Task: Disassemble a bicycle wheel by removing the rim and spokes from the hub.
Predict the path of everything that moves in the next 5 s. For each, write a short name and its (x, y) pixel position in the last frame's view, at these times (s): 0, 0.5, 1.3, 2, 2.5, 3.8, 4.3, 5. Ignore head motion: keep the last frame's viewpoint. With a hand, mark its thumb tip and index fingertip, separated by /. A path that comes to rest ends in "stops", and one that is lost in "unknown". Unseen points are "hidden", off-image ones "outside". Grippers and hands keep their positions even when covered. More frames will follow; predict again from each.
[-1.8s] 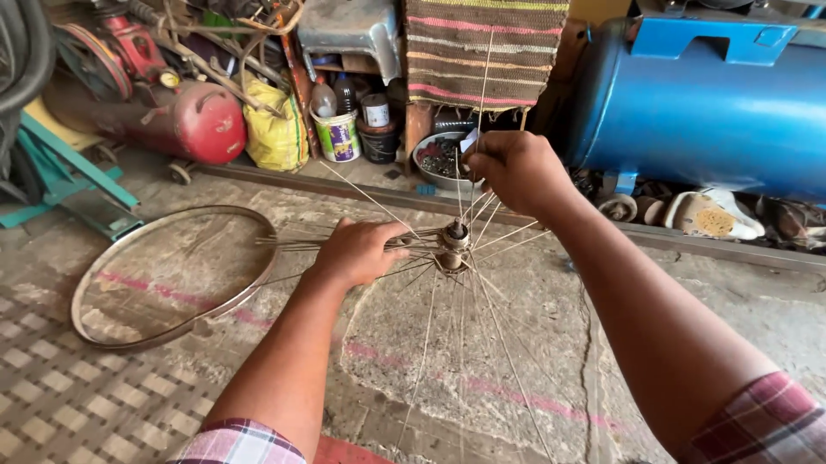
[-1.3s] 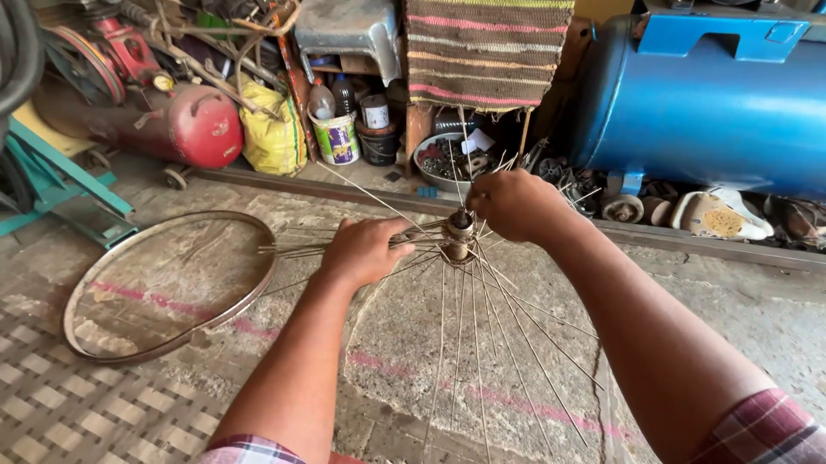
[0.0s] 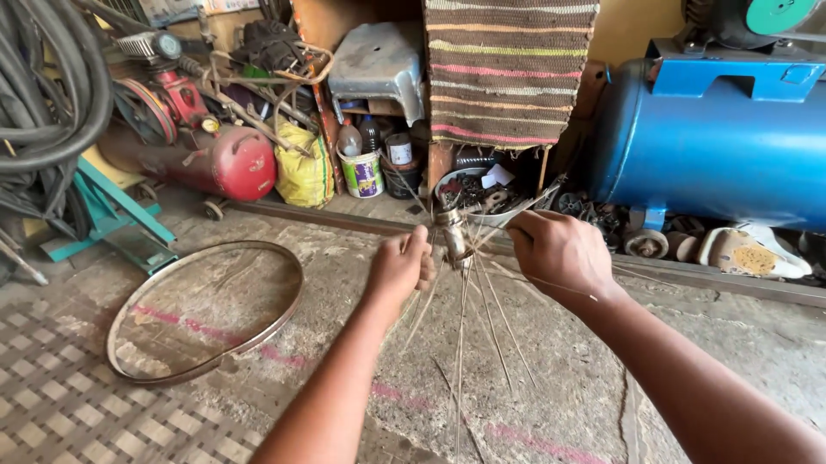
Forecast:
bicycle wheel hub with spokes: (454, 237) (431, 254) (496, 265) (455, 254) (463, 266) (469, 287) (476, 296) (473, 289)
left hand: (426, 234)/(426, 247) (412, 222)/(427, 241) (472, 233)/(484, 250) (433, 222)/(449, 237) (446, 230)/(457, 252) (462, 247)/(464, 271) (469, 257)/(471, 277) (460, 249)/(460, 279)
right hand: (516, 227)/(515, 232) (510, 267)/(511, 261) (515, 154)/(515, 152) (510, 252)/(507, 233) (517, 266)/(517, 242) (557, 197)/(552, 181) (448, 230)/(420, 202) (484, 208)/(486, 191)

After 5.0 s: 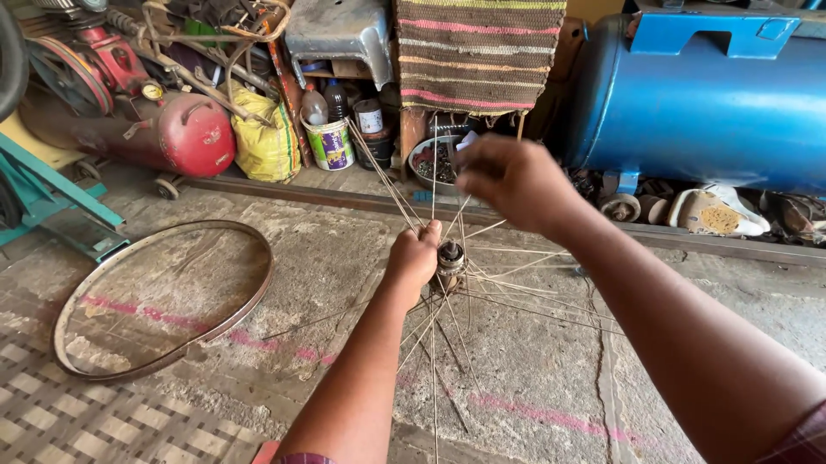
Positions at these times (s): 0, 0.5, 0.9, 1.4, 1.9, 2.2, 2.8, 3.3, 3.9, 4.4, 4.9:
bicycle wheel hub with spokes: (450, 263) (450, 265) (443, 261) (442, 260) (467, 224) (468, 222) (413, 223) (462, 230) (452, 228) (440, 221) (425, 209)
left hand: (435, 222)/(436, 253) (438, 222)/(440, 245) (430, 218)/(433, 240) (432, 214)/(436, 235) (437, 211)/(414, 230) (499, 250)/(470, 235) (438, 231)/(405, 206) (489, 254)/(448, 213) (479, 251)/(432, 207) (458, 242)/(423, 194) (434, 228)/(405, 191)
right hand: (461, 176)/(462, 158) (462, 198)/(463, 197) (456, 232)/(450, 215) (467, 251)/(466, 235) (491, 214)/(482, 206) (484, 213)/(475, 205) (498, 250)/(471, 243) (489, 134)/(494, 115) (469, 175)/(466, 156) (500, 200)/(497, 205) (503, 206)/(499, 177)

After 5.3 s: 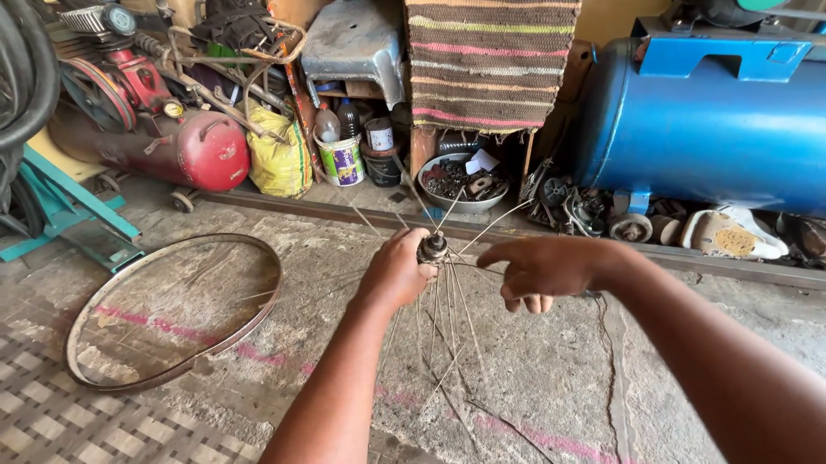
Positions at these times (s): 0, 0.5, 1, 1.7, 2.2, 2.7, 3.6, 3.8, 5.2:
bicycle wheel hub with spokes: (432, 250) (431, 240) (448, 250) (453, 242) (446, 236) (443, 239) (456, 215) (454, 211) (431, 235)
left hand: (435, 270)/(425, 233) (431, 249)/(427, 215) (438, 262)/(447, 227) (447, 249)/(449, 217) (437, 245)/(440, 206) (431, 247)/(437, 210) (451, 227)/(449, 187) (451, 222)/(444, 180) (430, 254)/(426, 214)
right hand: (498, 292)/(480, 256) (486, 247)/(478, 231) (466, 237)/(474, 234) (473, 228)/(475, 220) (477, 237)/(477, 232) (478, 238)/(466, 239) (491, 273)/(488, 272) (483, 258)/(483, 250) (512, 346)/(511, 345)

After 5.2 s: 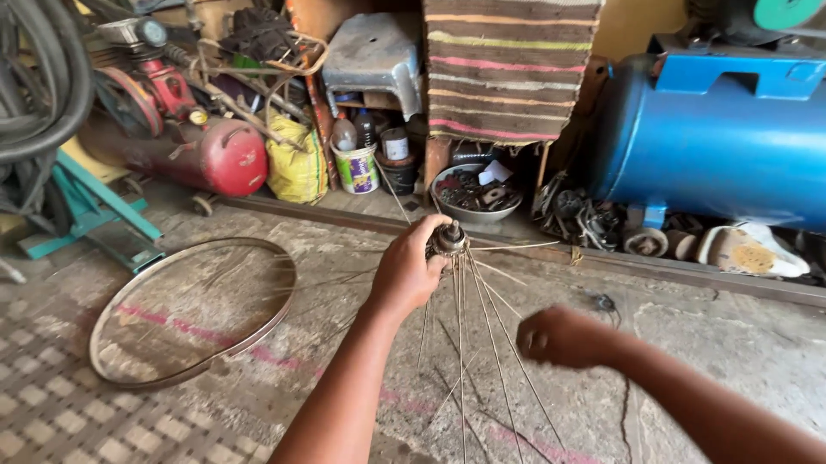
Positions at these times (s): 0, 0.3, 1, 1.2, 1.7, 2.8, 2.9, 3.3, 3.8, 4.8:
bicycle wheel hub with spokes: (448, 241) (448, 256) (461, 271) (485, 283) (478, 276) (435, 243) (425, 237) (420, 243) (475, 249) (440, 251)
left hand: (446, 259)/(444, 221) (436, 268)/(445, 233) (449, 276)/(455, 242) (467, 285)/(478, 249) (461, 278)/(468, 249) (421, 250)/(422, 224) (411, 242)/(414, 219) (403, 248)/(406, 225) (463, 257)/(460, 223) (429, 258)/(422, 233)
right hand: (525, 353)/(523, 351) (485, 296)/(494, 272) (529, 209)/(527, 222) (520, 188)/(523, 197) (493, 234)/(498, 209) (494, 287)/(492, 263) (491, 302)/(486, 274) (507, 263)/(498, 272) (481, 205)/(484, 203) (484, 310)/(485, 285)

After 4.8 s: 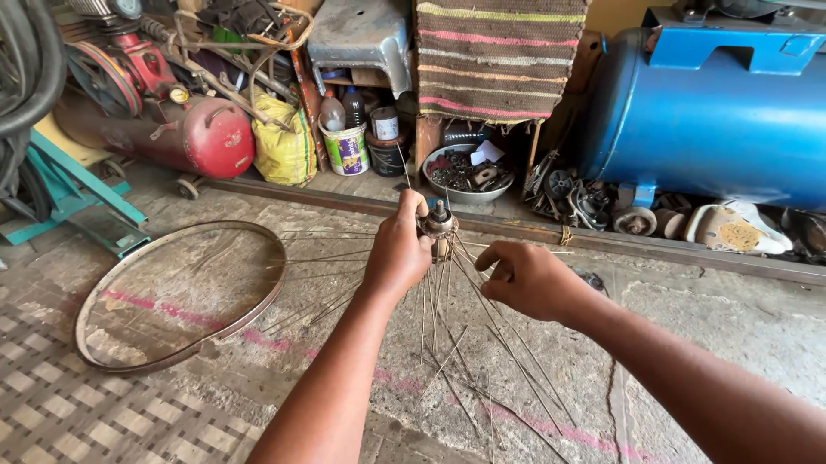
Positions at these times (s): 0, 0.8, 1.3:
bicycle wheel hub with spokes: (439, 229) (462, 256) (468, 234)
left hand: (428, 237)/(420, 211) (451, 290)/(443, 284) (451, 258)/(441, 266)
right hand: (484, 290)/(485, 265) (541, 160)/(529, 171) (582, 155)/(570, 166)

